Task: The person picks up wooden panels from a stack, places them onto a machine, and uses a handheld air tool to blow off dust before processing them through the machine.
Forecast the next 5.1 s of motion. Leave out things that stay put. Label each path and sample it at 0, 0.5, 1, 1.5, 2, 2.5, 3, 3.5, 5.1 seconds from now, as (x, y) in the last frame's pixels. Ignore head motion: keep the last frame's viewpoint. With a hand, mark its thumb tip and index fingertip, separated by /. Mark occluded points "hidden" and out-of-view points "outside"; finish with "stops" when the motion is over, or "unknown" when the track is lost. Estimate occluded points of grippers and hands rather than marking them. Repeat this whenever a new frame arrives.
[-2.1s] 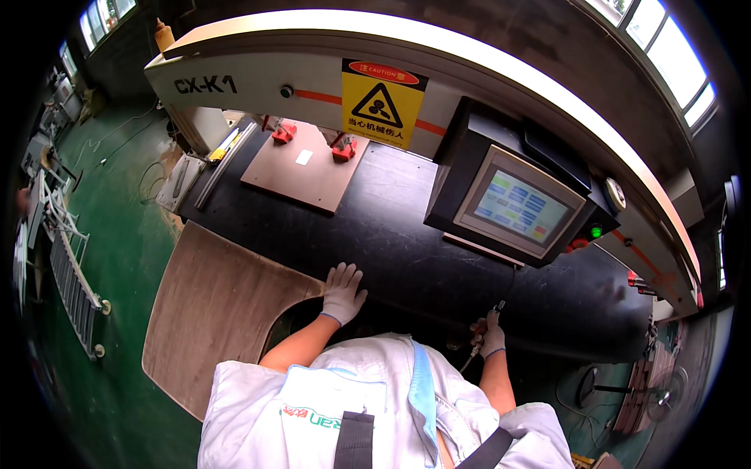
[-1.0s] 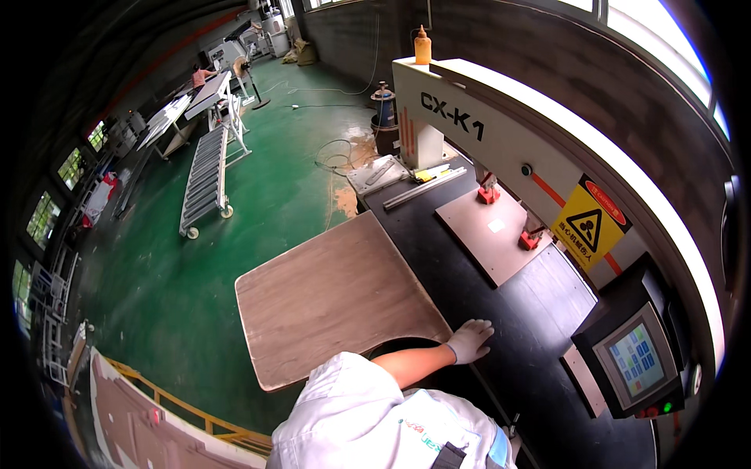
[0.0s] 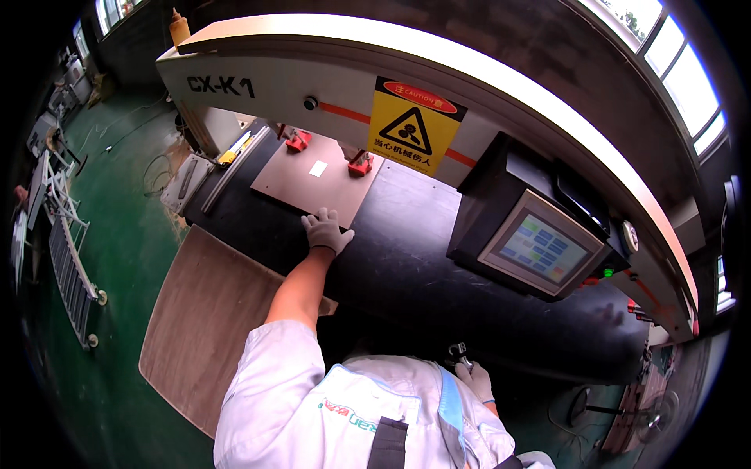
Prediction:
air blow gun with hose: (461, 355) (478, 356) (593, 336) (583, 350) (475, 335) (441, 338) (381, 461) outside outside
large brown panel with white label: (317, 176) (321, 173) (315, 176) (327, 180) (364, 280) (357, 430) outside outside outside
left hand: (350, 232)/(333, 216) (350, 228)/(330, 212) (339, 229)/(321, 210) (348, 242)/(329, 223) (365, 328)/(362, 326) (389, 450)/(383, 444) outside outside outside
right hand: (460, 365)/(463, 371) (473, 363)/(474, 370) (585, 336)/(570, 346) (586, 334)/(576, 344) (475, 349)/(481, 350) (444, 346)/(449, 350) (395, 462)/(400, 455) outside outside

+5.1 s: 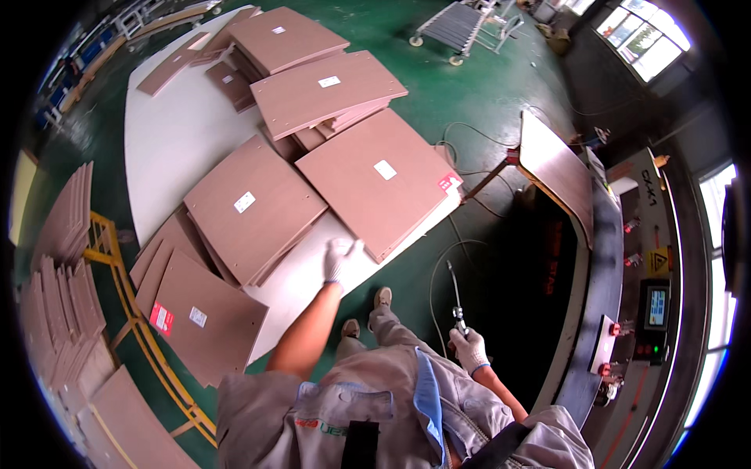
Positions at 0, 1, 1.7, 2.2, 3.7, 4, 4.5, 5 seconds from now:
air blow gun with hose: (459, 319) (409, 237) (440, 173) (456, 188) (452, 203) (465, 249) (465, 323) (517, 443)
large brown panel with red sticker: (379, 178) (274, 224) (245, 199) stops
small brown drilled panel with white label: hidden hidden hidden hidden (389, 192) (407, 207) (469, 284) (557, 368)
small brown panel with white label: hidden (389, 182) (389, 182) (397, 190) (164, 302) (201, 330) hidden hidden
left hand: (338, 233)/(341, 238) (316, 287)/(303, 250) (336, 226)/(320, 210) (365, 228)/(361, 229) (152, 342)/(157, 342) (225, 358)/(237, 354) (355, 292)/(367, 297) (505, 332)/(505, 324)
right hand: (453, 331)/(454, 340) (407, 253)/(412, 259) (439, 186)/(444, 181) (446, 205)/(450, 201) (444, 215)/(453, 222) (450, 268)/(457, 271) (448, 332)/(448, 337) (511, 436)/(499, 444)

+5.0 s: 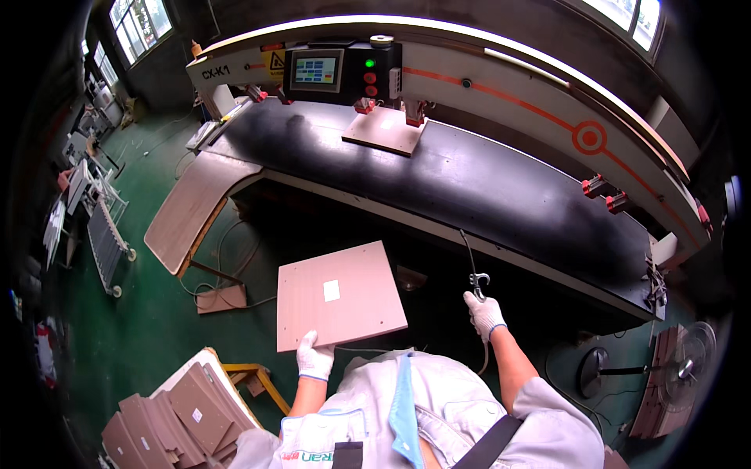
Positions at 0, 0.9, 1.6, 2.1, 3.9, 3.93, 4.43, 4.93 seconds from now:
air blow gun with hose: (476, 285) (425, 167) (522, 244) (502, 238) (420, 244) (410, 252) (313, 371) (254, 367)
small brown drilled panel with white label: (338, 294) (299, 168) (366, 148) (391, 135) (378, 133) stops
small brown drilled panel with white label: (385, 130) (385, 130) (385, 130) (385, 130) (348, 273) (336, 290) outside outside
left hand: (311, 333)/(309, 322) (274, 201)/(276, 198) (334, 162)/(338, 162) (381, 162)/(383, 166) (353, 302)/(348, 311) (345, 318)/(342, 327) outside outside
right hand: (463, 296)/(471, 313) (425, 174)/(434, 180) (515, 251)/(524, 255) (494, 240)/(500, 252) (423, 257)/(426, 257) (413, 266)/(416, 265) (325, 373)/(320, 364) (263, 370)/(266, 362)

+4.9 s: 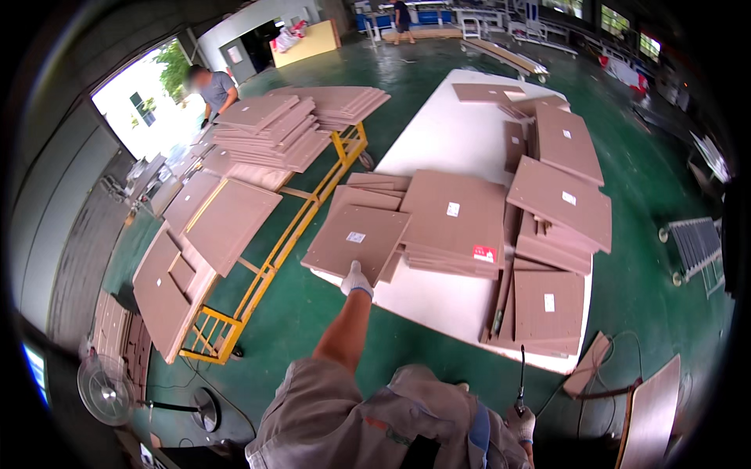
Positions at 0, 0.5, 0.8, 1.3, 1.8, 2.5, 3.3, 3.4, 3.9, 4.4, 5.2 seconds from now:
air blow gun with hose: (520, 402) (495, 358) (529, 407) (530, 418) (515, 421) outside outside outside outside outside outside
small brown drilled panel with white label: (357, 240) (337, 222) (362, 228) (362, 228) (362, 228) hidden hidden hidden hidden hidden hidden
small brown drilled panel with white label: (548, 305) (548, 305) (548, 305) (542, 316) (506, 394) outside outside outside hidden hidden hidden
left hand: (354, 257)/(356, 266) (360, 260)/(351, 269) (440, 318)/(440, 322) (522, 321)/(527, 282) (484, 380)/(478, 373) (447, 393)/(437, 384) outside outside unknown
right hand: (511, 407)/(511, 415) (494, 370)/(499, 377) (517, 409)/(508, 419) (523, 420)/(509, 430) (501, 425)/(494, 431) outside outside outside outside outside outside

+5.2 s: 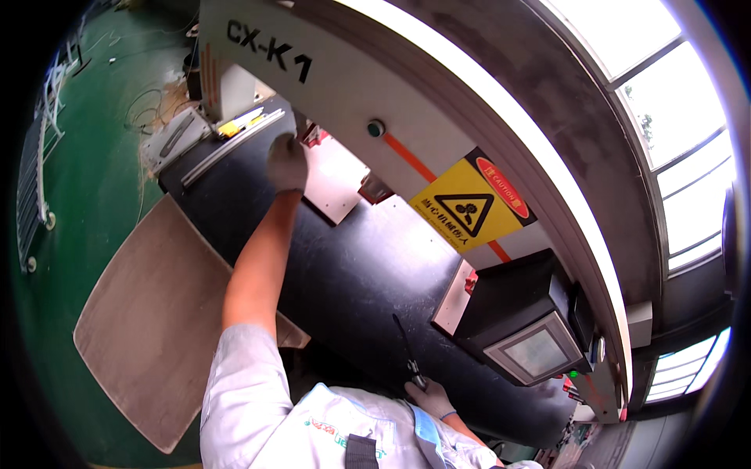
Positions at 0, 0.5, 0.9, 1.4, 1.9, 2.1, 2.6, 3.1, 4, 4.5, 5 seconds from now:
air blow gun with hose: (415, 372) (412, 389) (421, 367) (423, 287) (420, 326) (416, 333) (402, 349) (447, 372) (446, 379) (473, 454) (461, 460)
small brown drilled panel with white label: (454, 299) (454, 299) (454, 299) (454, 299) (454, 299) (454, 299) (454, 299) (454, 299) (454, 299) (438, 366) (434, 367)
small brown drilled panel with white label: (329, 179) (330, 182) (338, 183) (338, 205) (336, 182) (336, 183) (329, 189) (329, 189) (329, 189) (329, 189) hidden
left hand: (309, 143)/(301, 135) (322, 209)/(302, 172) (332, 174)/(304, 150) (324, 207)/(295, 177) (326, 171)/(295, 153) (314, 172)/(287, 156) (342, 231)/(319, 203) (351, 126)/(350, 120) (395, 367)/(390, 354) (419, 416)/(436, 388) (418, 395)/(421, 367)
right hand: (407, 386)/(413, 389) (402, 395)/(409, 399) (415, 379)/(424, 381) (420, 296)/(419, 314) (416, 337)/(414, 353) (410, 346)/(410, 362) (397, 364)/(399, 377) (442, 383)/(450, 383) (451, 399)/(452, 396) (471, 464)/(470, 468) outside

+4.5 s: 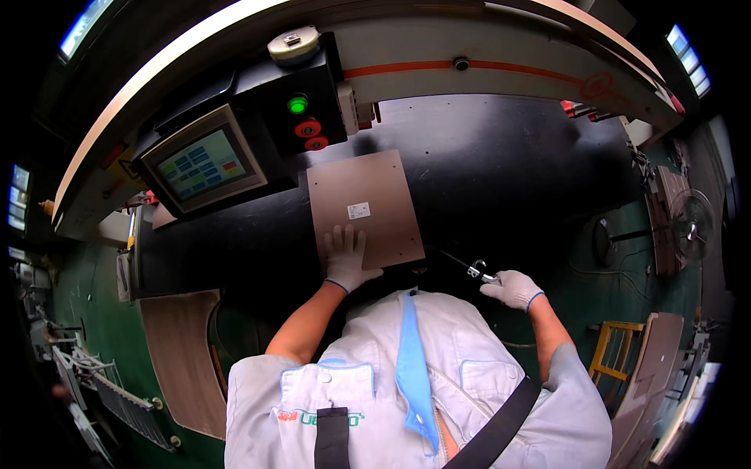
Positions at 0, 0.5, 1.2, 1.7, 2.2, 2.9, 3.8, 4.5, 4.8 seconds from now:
air blow gun with hose: (479, 272) (471, 290) (458, 270) (450, 281) (413, 208) (437, 265) (456, 305) (463, 277) (429, 291)
small brown drilled panel with white label: (364, 211) (364, 214) (357, 184) (340, 179) (321, 174) (321, 170) (333, 165) stops
left hand: (377, 273)/(361, 234) (348, 255)/(323, 231) (360, 231)/(349, 206) (345, 228)/(332, 204) (330, 243)/(328, 210) (351, 199)/(342, 172) (343, 197)/(343, 194) (347, 246)/(326, 227) (348, 273)/(327, 252)
right hand: (482, 289)/(497, 291) (478, 302)/(491, 310) (459, 283)/(467, 290) (449, 294)/(455, 299) (415, 224)/(421, 228) (436, 279)/(445, 282) (456, 315)/(469, 316) (461, 289)/(470, 288) (443, 294)/(446, 292)

